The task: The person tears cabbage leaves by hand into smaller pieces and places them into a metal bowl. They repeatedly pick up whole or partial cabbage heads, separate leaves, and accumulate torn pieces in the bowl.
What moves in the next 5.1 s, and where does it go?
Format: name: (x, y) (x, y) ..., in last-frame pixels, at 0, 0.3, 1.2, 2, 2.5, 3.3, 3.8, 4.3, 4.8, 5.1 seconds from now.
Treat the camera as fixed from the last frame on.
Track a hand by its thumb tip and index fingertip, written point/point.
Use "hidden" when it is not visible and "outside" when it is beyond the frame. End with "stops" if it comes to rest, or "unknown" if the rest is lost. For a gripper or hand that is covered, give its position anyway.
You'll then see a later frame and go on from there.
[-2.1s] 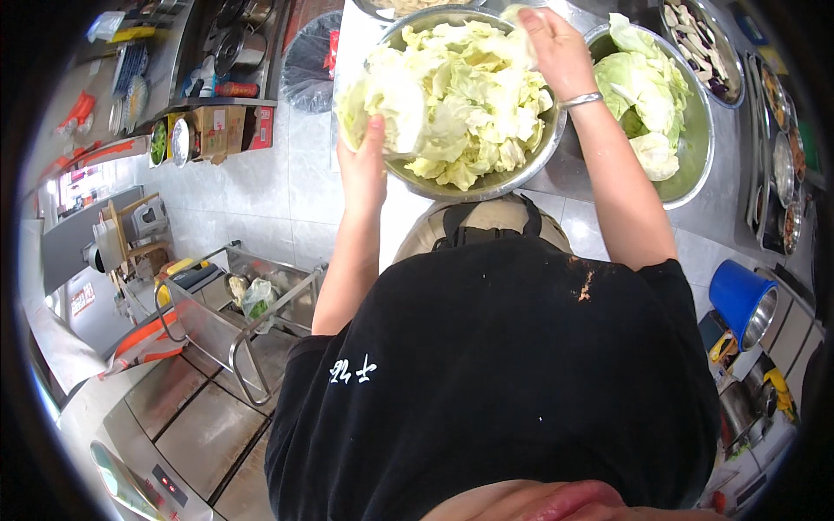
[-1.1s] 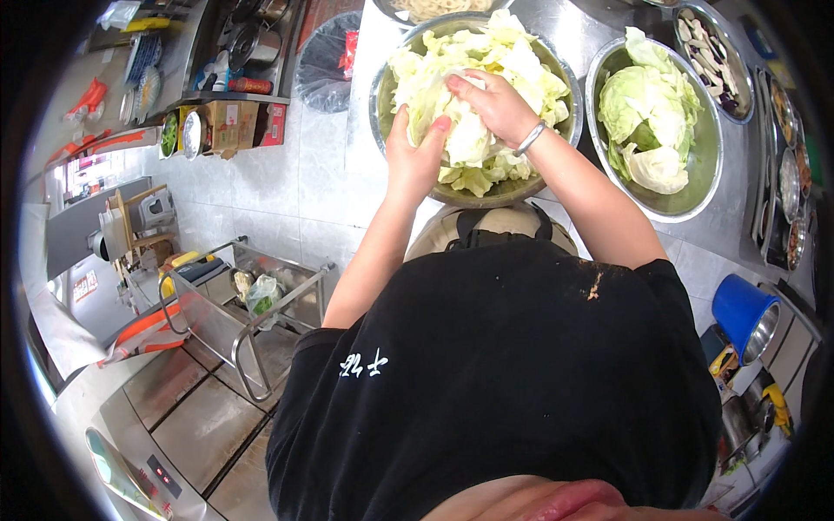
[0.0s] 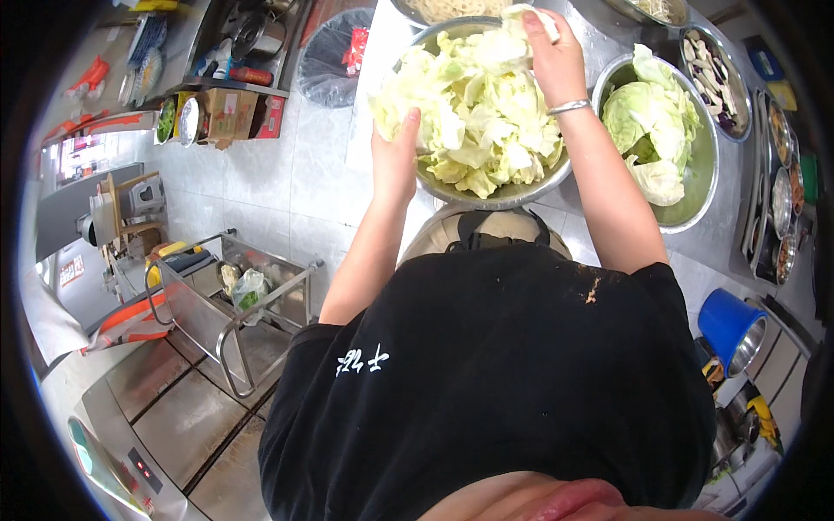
pale layered cabbage section: (412, 104) (410, 112) (414, 118) (436, 103) hidden hidden hidden hidden hidden hidden
steel mixing bowl: hidden hidden hidden hidden hidden hidden (473, 162) (473, 162) (476, 145) (475, 146)
left hand: (411, 111)/(402, 95) (423, 124)/(402, 104) (418, 107)/(404, 100) (430, 93)/(422, 80) (461, 136)/(439, 83) (429, 140)/(432, 114) (390, 249)/(373, 237) (470, 372)/(460, 366) (513, 395)/(505, 392) (503, 392)/(495, 388)
right hand: (526, 18)/(530, 15) (479, 83)/(479, 59) (514, 56)/(513, 64) (450, 94)/(459, 97) (485, 112)/(484, 81) (682, 152)/(683, 136) (685, 241)/(686, 227) (544, 258)/(540, 248) (490, 173)/(490, 158) (486, 157)/(489, 152)

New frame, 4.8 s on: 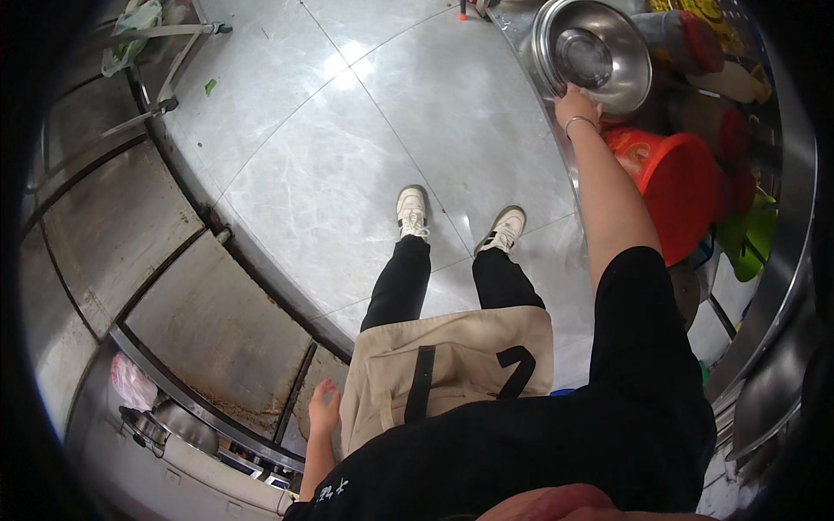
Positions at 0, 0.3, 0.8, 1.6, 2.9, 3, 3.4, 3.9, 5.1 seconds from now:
steel mixing bowl: (596, 56) (602, 56) (703, 286) hidden hidden hidden hidden hidden hidden
small white cabbage chunk: (774, 403) (774, 403) (774, 403) (770, 342) (774, 436) (770, 441) hidden (771, 443) (740, 445)
left hand: (338, 394)/(328, 380) (327, 386)/(318, 370) (284, 383)/(283, 322) unknown
right hand: (555, 98)/(569, 86) (583, 80)/(587, 80) (506, 245)/(513, 232) (760, 380)/(771, 362) unknown

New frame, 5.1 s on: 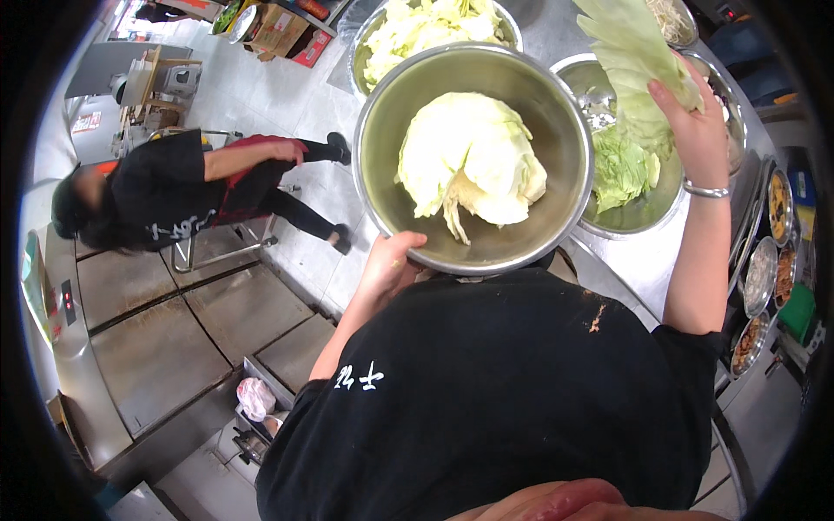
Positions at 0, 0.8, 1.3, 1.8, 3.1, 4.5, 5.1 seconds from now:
steel mixing bowl: (472, 159) (378, 205) (394, 184) (392, 186) (406, 180) (398, 180) (394, 182)
small white cabbage chunk: (502, 193) hidden hidden hidden hidden hidden (428, 207)
light green partial cabbage head: (463, 150) (374, 205) (392, 183) (391, 185) (390, 168) (374, 183) (369, 194)
large pale cabbage leaf: (635, 65) (440, 70) stops
bunch of green cabbage leaves: (623, 172) (623, 172) (610, 158) (604, 149) (461, 188) (441, 165) (348, 224)
left hand: (421, 237)/(426, 218) (362, 284)/(370, 282) (359, 267)/(367, 261) (359, 271)/(367, 261) (359, 266)/(362, 234) (382, 270)/(385, 253) (388, 259)/(379, 242)
right hand: (650, 82)/(657, 49) (536, 53)/(544, 24) (602, 178)/(628, 131) (585, 161)/(615, 117) (567, 142)/(577, 80) (506, 184)/(491, 149) (484, 149)/(468, 155)

